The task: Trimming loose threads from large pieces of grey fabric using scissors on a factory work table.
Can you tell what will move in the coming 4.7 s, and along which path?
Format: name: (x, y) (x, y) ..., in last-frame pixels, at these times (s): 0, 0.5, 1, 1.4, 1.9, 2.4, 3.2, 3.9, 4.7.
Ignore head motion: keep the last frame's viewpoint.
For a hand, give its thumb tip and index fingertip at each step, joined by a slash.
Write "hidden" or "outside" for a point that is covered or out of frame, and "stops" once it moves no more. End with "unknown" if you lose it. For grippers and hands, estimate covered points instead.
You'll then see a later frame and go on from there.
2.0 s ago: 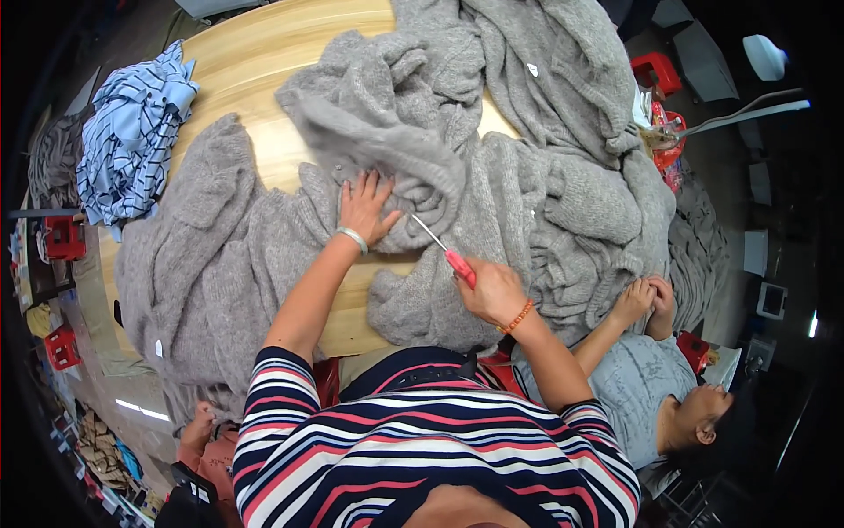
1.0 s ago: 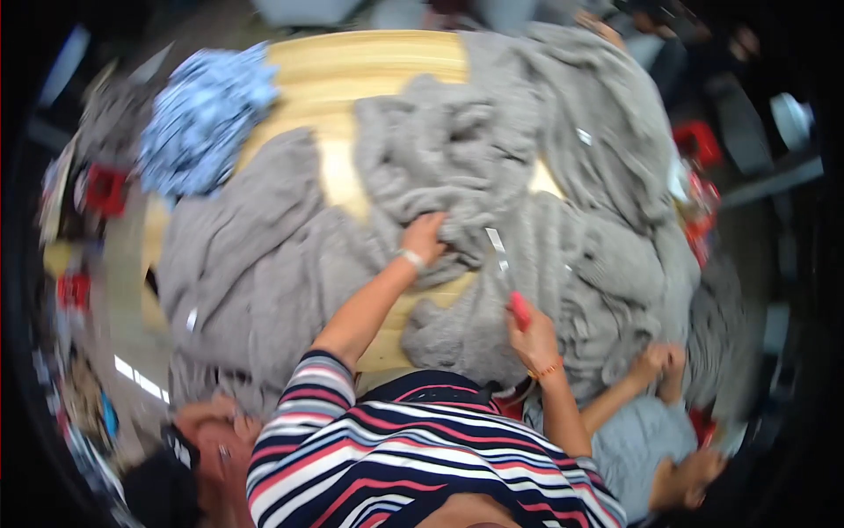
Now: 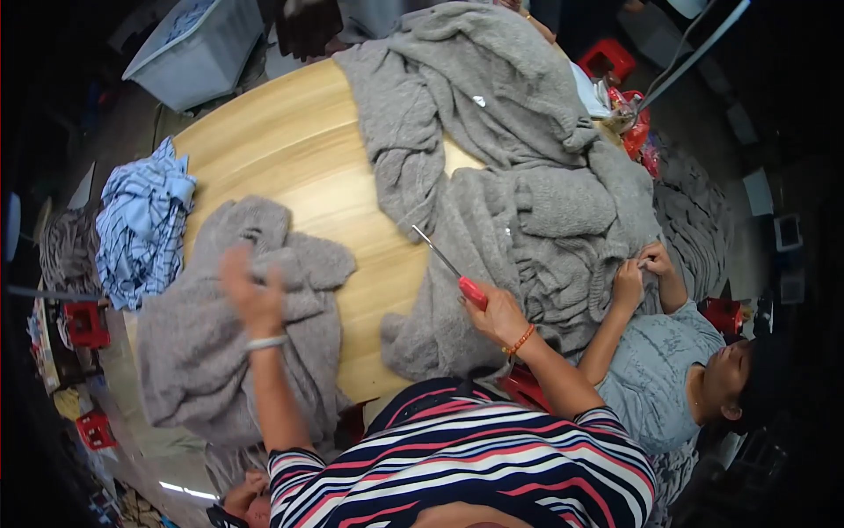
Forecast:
red air blow gun with metal nozzle: (471, 290) (509, 315) (490, 299) (478, 306) (448, 310) (446, 310) (411, 302) (402, 292) (430, 304)
grey knit cardigan: (264, 257) (289, 201) (288, 203) (291, 205) stops
left hand: (273, 268)/(247, 247) (423, 225)/(417, 200) (363, 261)/(346, 238) (300, 185)/(290, 186) (328, 229)/(322, 221) (348, 266)/(342, 253) (350, 256)/(338, 224) (351, 254)/(341, 224) (328, 272)/(337, 251)
right hand: (466, 299)/(476, 297) (499, 322)/(503, 314) (481, 304)/(485, 300) (473, 312)/(478, 306) (454, 316)/(459, 311) (452, 317)/(457, 313) (422, 315)/(432, 314) (412, 306)/(422, 303) (439, 319)/(442, 317)

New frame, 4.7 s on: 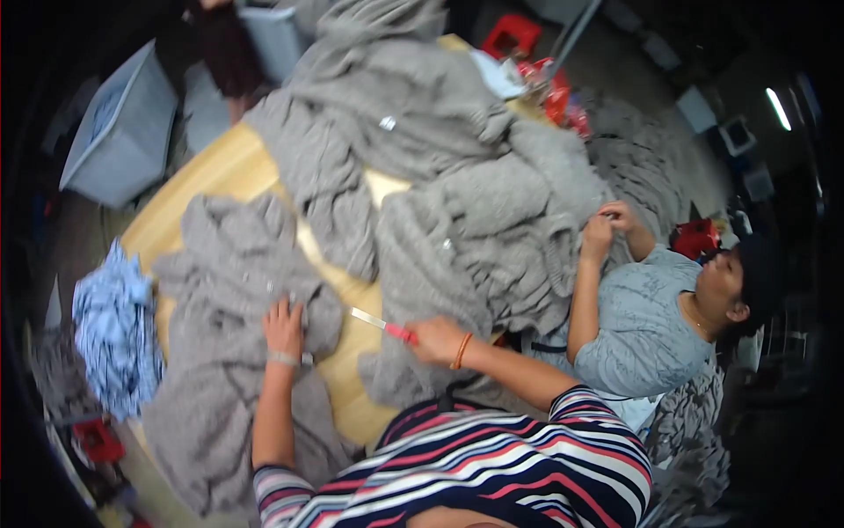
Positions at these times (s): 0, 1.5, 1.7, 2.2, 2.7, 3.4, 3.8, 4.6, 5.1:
red air blow gun with metal nozzle: (398, 331) (435, 325) (443, 324) (468, 323) (440, 329) (440, 322) (464, 314) (400, 268) (460, 237)
grey knit cardigan: (251, 271) (270, 277) (204, 278) (282, 287) (280, 289) (277, 264) (294, 263) (310, 281) (329, 283)
left hand: (297, 327)/(299, 304) (212, 317)/(212, 309) (110, 284)/(94, 270) (363, 362)/(345, 335) (302, 273)/(287, 265) (342, 288)/(309, 267) (392, 291)/(392, 273) (382, 331)/(347, 309) (370, 322)/(341, 317)
right hand: (410, 343)/(414, 340) (438, 335)/(441, 328) (444, 335)/(444, 326) (465, 332)/(466, 325) (440, 340)/(444, 334) (440, 333)/(444, 327) (458, 325)/(458, 317) (397, 285)/(402, 265) (448, 252)/(451, 242)

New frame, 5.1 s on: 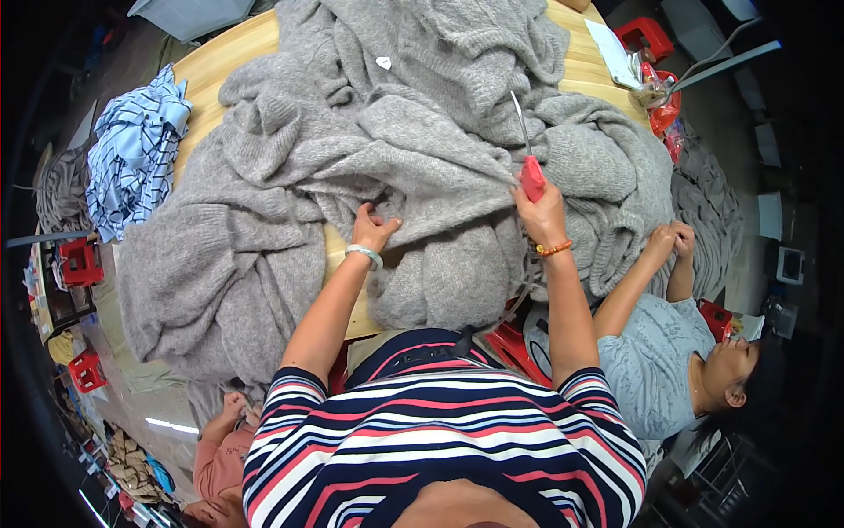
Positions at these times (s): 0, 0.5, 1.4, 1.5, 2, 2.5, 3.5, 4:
red air blow gun with metal nozzle: (531, 177) (515, 198) (499, 232) (482, 257) (446, 307) (437, 293) (419, 284) (408, 284)
grey knit cardigan: (376, 165) (377, 166) (368, 178) (366, 179) (367, 182) (360, 185) (354, 180) (350, 180)
left hand: (398, 222)/(370, 206) (395, 217)/(388, 211) (386, 246)/(388, 239) (379, 245)/(384, 239) (375, 243)/(388, 242) (375, 256)/(381, 251) (332, 226)/(327, 222) (338, 230)/(336, 227)
right hand: (514, 185)/(520, 177) (502, 208)/(508, 200) (492, 238)/(498, 228) (480, 262)/(483, 246) (450, 320)/(459, 312) (439, 304)/(449, 296) (422, 293)/(432, 286) (415, 294)/(426, 290)

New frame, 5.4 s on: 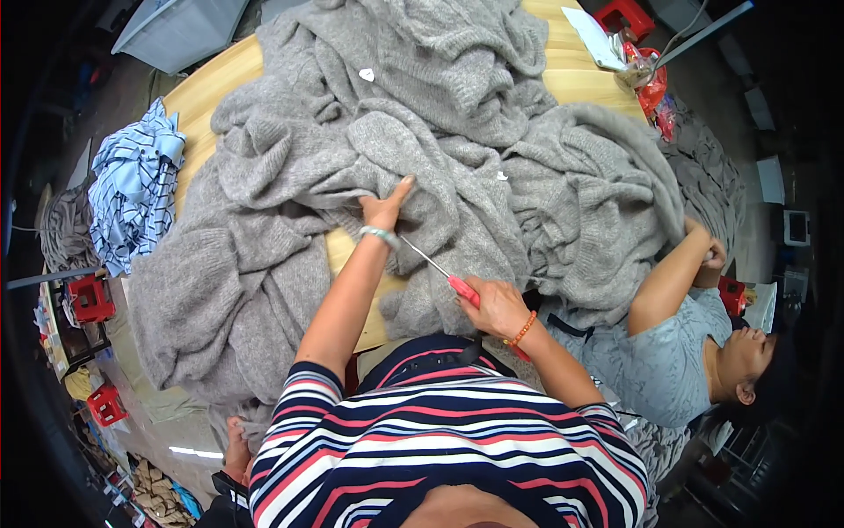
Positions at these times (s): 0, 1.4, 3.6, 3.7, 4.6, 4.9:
red air blow gun with metal nozzle: (462, 289) (501, 267) (479, 282) (476, 284) (428, 439) (435, 479)
grey knit cardigan: (350, 165) (342, 243) (374, 239) stops
left hand: (404, 182)/(369, 187) (326, 218)/(306, 195) (337, 207)/(323, 190) (344, 224)/(333, 206) (408, 445)/(428, 431) (418, 494)/(431, 476)
right hand: (462, 300)/(471, 293) (495, 279)/(499, 268) (464, 290)/(464, 276) (461, 291)/(460, 279) (438, 430)/(415, 429) (444, 467)/(427, 466)

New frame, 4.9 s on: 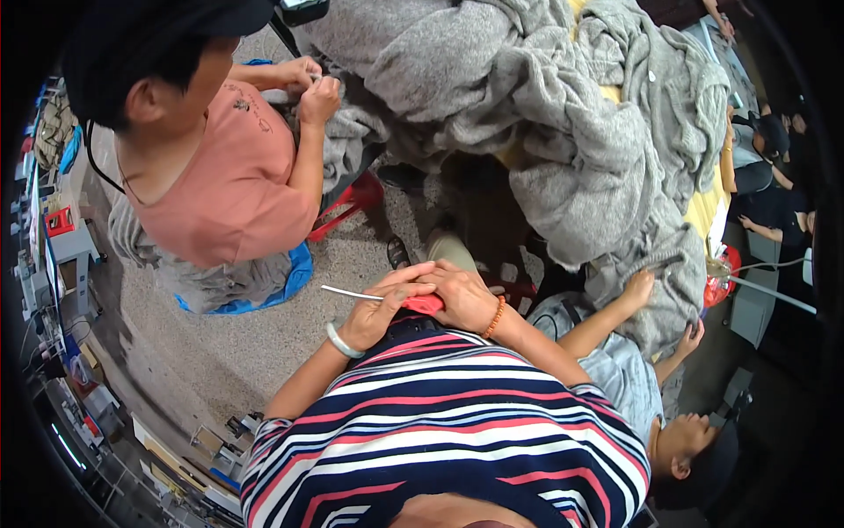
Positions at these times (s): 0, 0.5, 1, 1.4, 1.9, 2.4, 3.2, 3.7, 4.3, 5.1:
red air blow gun with metal nozzle: (421, 304) (396, 335) (390, 344) (367, 336) (302, 382) (337, 358) (384, 317) (406, 319) (401, 315) (453, 323)
left hand: (406, 293)/(434, 290) (364, 331)/(393, 322) (346, 341)/(379, 343) (308, 353)/(327, 347) (268, 390)/(277, 385) (268, 382)/(276, 376) (270, 383)/(278, 379) (276, 374)/(282, 370) (289, 373)/(294, 370) (337, 322)/(340, 320)
right hand: (429, 304)/(418, 284) (407, 334)/(394, 309) (425, 336)/(433, 326) (405, 357)/(417, 347) (340, 394)/(349, 381) (367, 385)/(376, 375) (399, 347)/(411, 340) (411, 348)/(419, 343) (412, 346)/(422, 340) (451, 351)/(459, 353)

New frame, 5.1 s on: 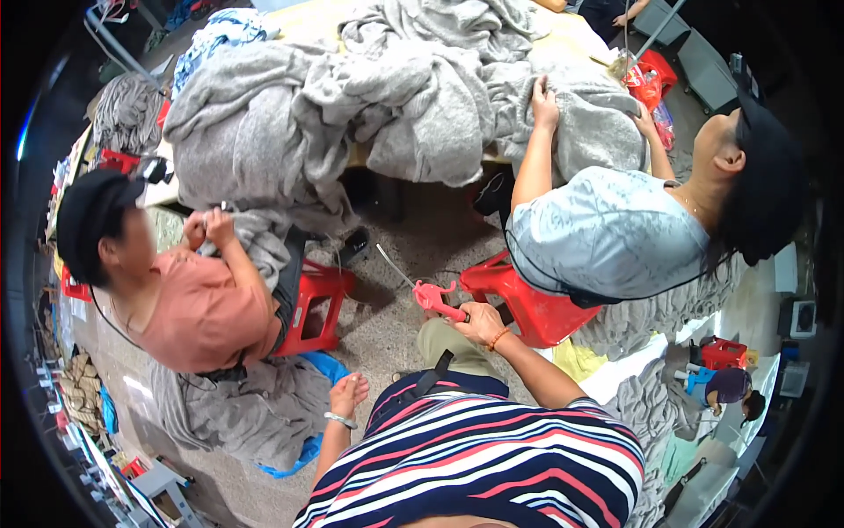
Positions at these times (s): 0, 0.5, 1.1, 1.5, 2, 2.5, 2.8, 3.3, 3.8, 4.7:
red air blow gun with metal nozzle: (431, 300) (456, 240) (474, 155) (447, 84) (504, 29) (521, 61) (526, 59) (521, 61) (476, 114) (440, 71)
grey knit cardigan: (389, 92) (389, 92) (375, 86) (357, 99) (393, 77) (395, 95) (386, 87) (411, 88) (407, 119) (390, 101)
left hand: (353, 375)/(359, 374) (377, 247)/(380, 243) (386, 106)/(384, 88) (414, 146)/(423, 124) (331, 89)/(340, 74) (343, 95)/(333, 83) (326, 75)/(328, 76) (404, 113)/(410, 99) (367, 120)/(356, 118) (329, 128)/(342, 110)
right hand: (449, 323)/(463, 321) (464, 263)/(475, 266) (462, 164)/(460, 160) (431, 102)/(450, 92) (475, 46)/(483, 40) (498, 75)/(506, 72) (501, 74)/(509, 71) (501, 77)/(506, 76) (457, 125)/(470, 128) (413, 84)/(416, 81)

